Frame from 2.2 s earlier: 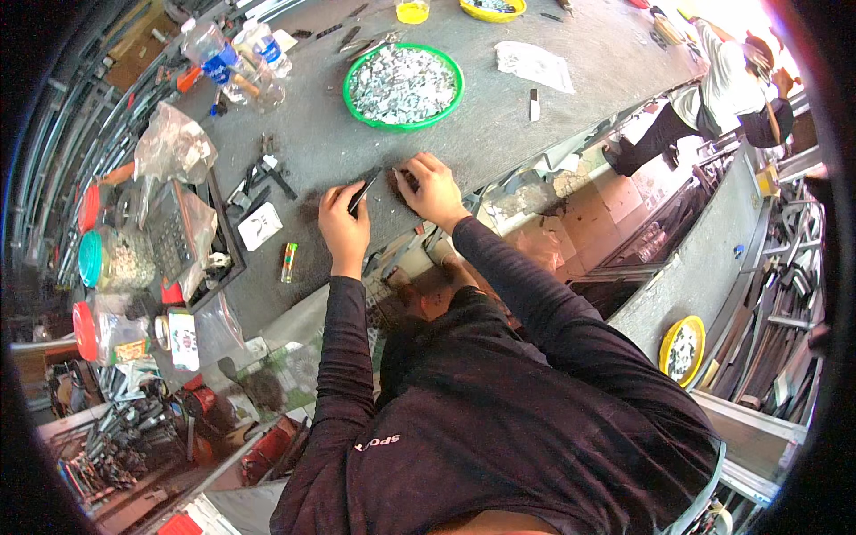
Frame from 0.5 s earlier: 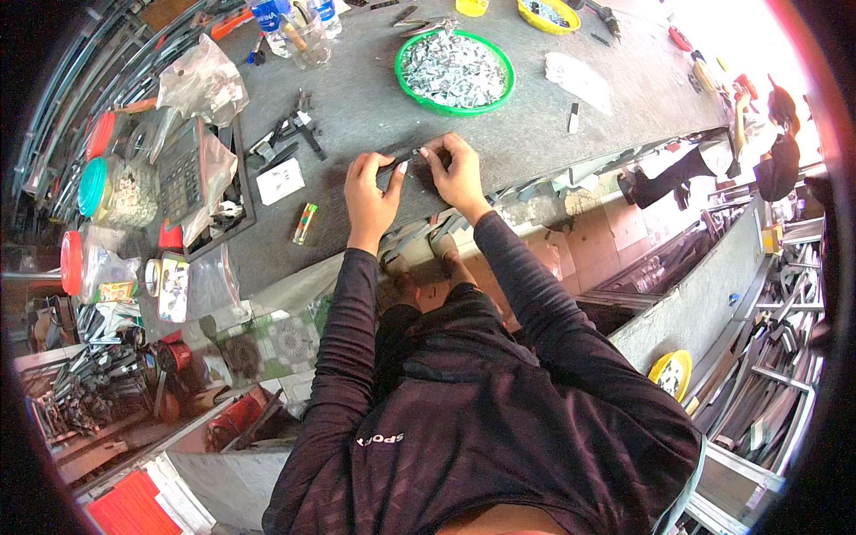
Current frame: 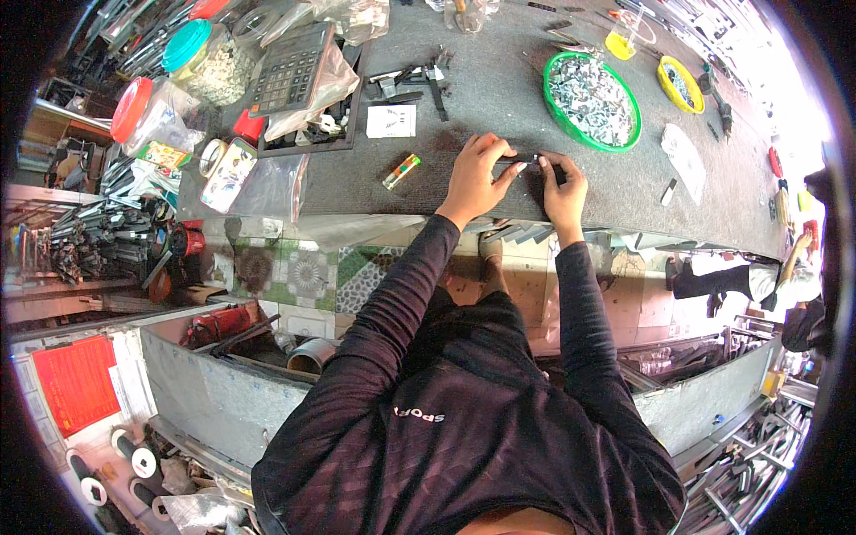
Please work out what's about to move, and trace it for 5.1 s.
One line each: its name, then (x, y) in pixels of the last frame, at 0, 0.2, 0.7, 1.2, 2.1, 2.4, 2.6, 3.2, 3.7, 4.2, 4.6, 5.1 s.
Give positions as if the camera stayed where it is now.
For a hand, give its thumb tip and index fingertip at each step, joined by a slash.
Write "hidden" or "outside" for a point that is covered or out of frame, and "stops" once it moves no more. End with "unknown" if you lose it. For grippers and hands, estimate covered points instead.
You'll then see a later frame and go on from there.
flat black plate: (519, 158) (523, 159) (515, 163) (511, 162) (470, 145) (473, 146) (477, 145) (487, 154) (488, 164) (492, 160) (490, 159) (485, 167)
left hand: (522, 166)/(509, 156) (523, 167)/(511, 156) (521, 175)/(515, 152) (515, 174)/(514, 151) (462, 127)/(456, 141) (468, 124)/(451, 146) (469, 126)/(452, 147) (472, 139)/(458, 120) (493, 177)/(481, 155) (484, 160)/(477, 159) (480, 160)/(474, 159) (487, 172)/(478, 163)
right hand: (542, 159)/(542, 155) (544, 160)/(544, 155) (537, 162)/(538, 156) (534, 165)/(536, 166) (495, 174)/(501, 173) (493, 177)/(500, 174) (493, 177)/(500, 175) (511, 170)/(514, 170) (514, 169)/(519, 169) stops

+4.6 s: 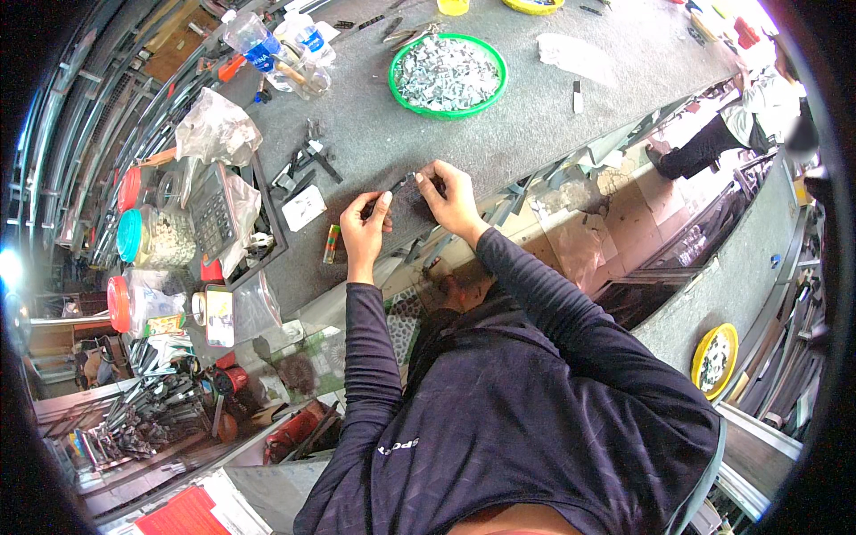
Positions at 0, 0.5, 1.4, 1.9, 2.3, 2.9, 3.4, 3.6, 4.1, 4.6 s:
flat black plate: (393, 189) (393, 198) (384, 154) stops
narrow dark metal strip: (326, 165) (326, 165) (334, 164) (336, 162) (367, 201) (363, 231) (360, 254) (345, 271) hidden hidden
left hand: (387, 195)/(387, 195) (398, 201)/(391, 197) (343, 168)/(326, 161) (345, 182)/(340, 174) (379, 221)/(374, 207) (372, 234)/(368, 243) (371, 258)/(367, 266) (366, 271)/(369, 275) outside outside

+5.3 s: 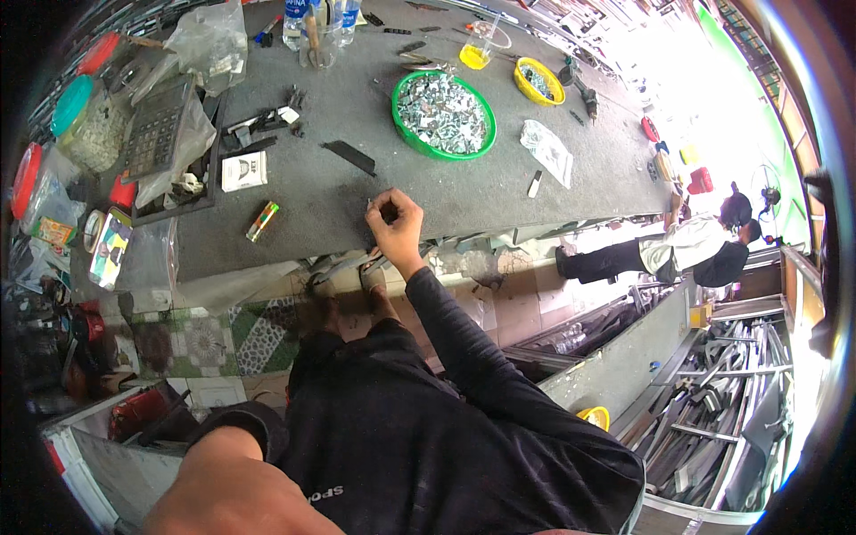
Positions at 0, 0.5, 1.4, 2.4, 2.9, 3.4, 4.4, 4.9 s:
narrow dark metal strip: hidden hidden (356, 155) (324, 161) stops
right hand: (372, 208)/(377, 211) (371, 208)/(375, 210) (376, 207)/(379, 207) (351, 225)/(358, 222) (344, 235)/(352, 234) (458, 169)/(458, 170) (552, 83)/(561, 77) (559, 92)/(560, 82)

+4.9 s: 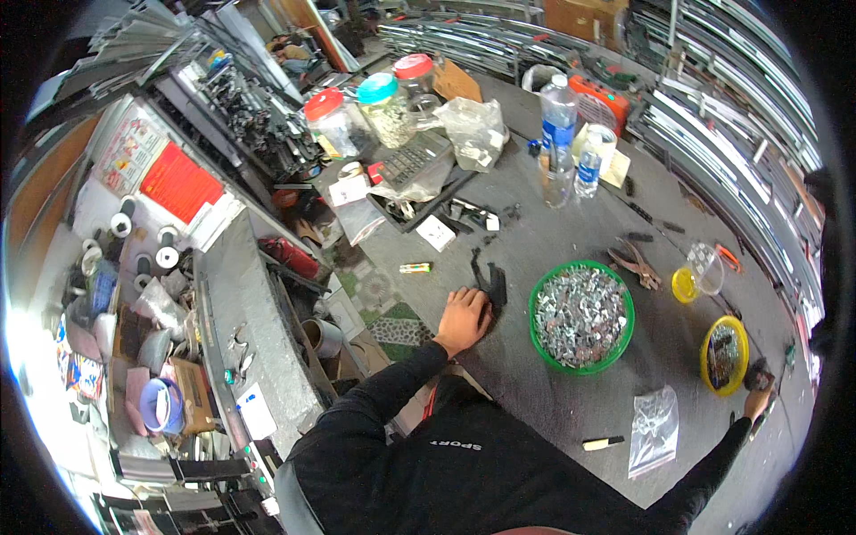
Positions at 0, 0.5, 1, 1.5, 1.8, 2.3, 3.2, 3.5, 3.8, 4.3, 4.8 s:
cordless drill: (765, 397) (745, 437) (750, 421) (747, 472) (624, 428) (495, 366) (488, 375) (487, 392) (474, 386) stops
left hand: (487, 311)/(483, 300) (486, 308)/(481, 303) (489, 308)/(482, 301) (492, 308)/(487, 303) (490, 306)/(487, 302) (459, 308)/(465, 301) (447, 323)/(456, 320) (449, 311)/(457, 315) (462, 306)/(470, 313) (470, 317)/(477, 322) (467, 332)/(473, 335)
right hand: (758, 382)/(768, 372) (737, 440)/(737, 452) (749, 408)/(749, 421) (730, 460)/(726, 465) (589, 425)/(597, 420) (472, 386)/(490, 372) (462, 392)/(481, 380) (453, 408)/(473, 396) (441, 398)/(461, 390) (453, 392)/(474, 393) (451, 405)/(472, 402)

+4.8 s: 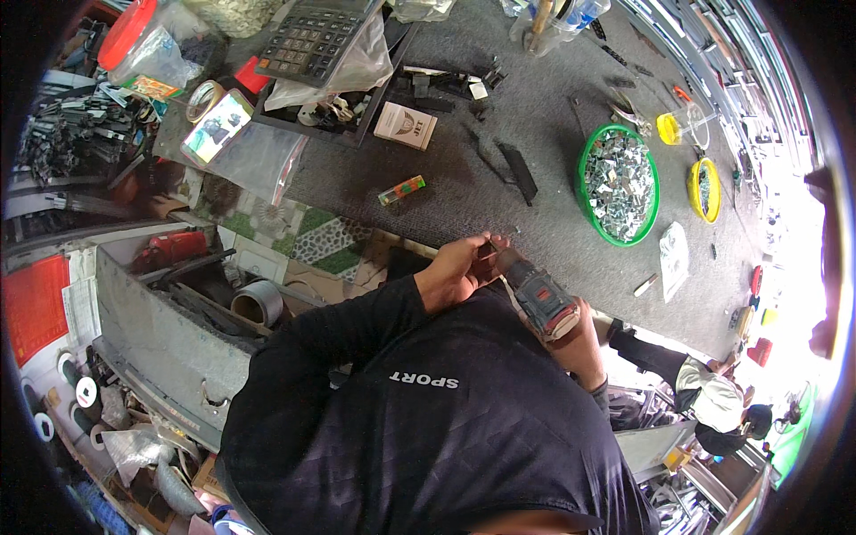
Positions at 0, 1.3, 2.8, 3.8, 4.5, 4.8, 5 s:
cordless drill: (538, 296) (531, 289) (588, 284) (641, 254) (572, 238) (531, 219) (517, 226)
left hand: (485, 234)/(496, 234) (481, 236)/(496, 238) (474, 184)/(472, 177) (476, 191)/(474, 169) (509, 211)/(531, 221) (493, 188)/(516, 201) (484, 190)/(510, 201)
right hand: (527, 326)/(541, 309) (533, 318)/(543, 310) (550, 274)/(590, 255) (620, 259)/(614, 245) (520, 243)/(547, 225) (484, 241)/(505, 214) (464, 247)/(473, 235)

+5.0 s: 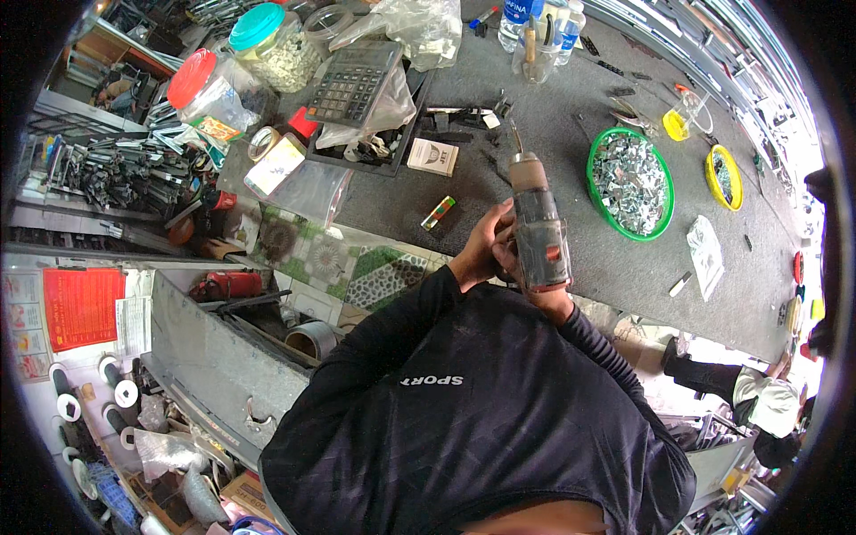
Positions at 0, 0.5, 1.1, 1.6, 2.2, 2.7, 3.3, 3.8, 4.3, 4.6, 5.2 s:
cordless drill: (539, 233) (514, 236) (475, 206) (462, 211) (462, 190) (506, 190) (546, 209) (551, 306) (500, 287) (471, 277) (439, 275)
left hand: (505, 204)/(532, 214) (511, 241)/(515, 225) (465, 226)/(477, 221) (464, 232)/(476, 227) (463, 211)/(476, 202) (479, 204)/(498, 203) (502, 207)/(520, 212) (516, 353)/(524, 307) (514, 317)/(512, 285) (484, 309)/(481, 295) (455, 297)/(456, 269)
right hand: (492, 255)/(500, 245) (487, 266)/(506, 226) (477, 232)/(501, 199) (473, 241)/(492, 222) (488, 227)/(498, 196) (480, 220)/(494, 197) (505, 224)/(508, 223) (520, 330)/(534, 308) (494, 345)/(506, 309) (509, 337)/(510, 320) (521, 336)/(523, 336)

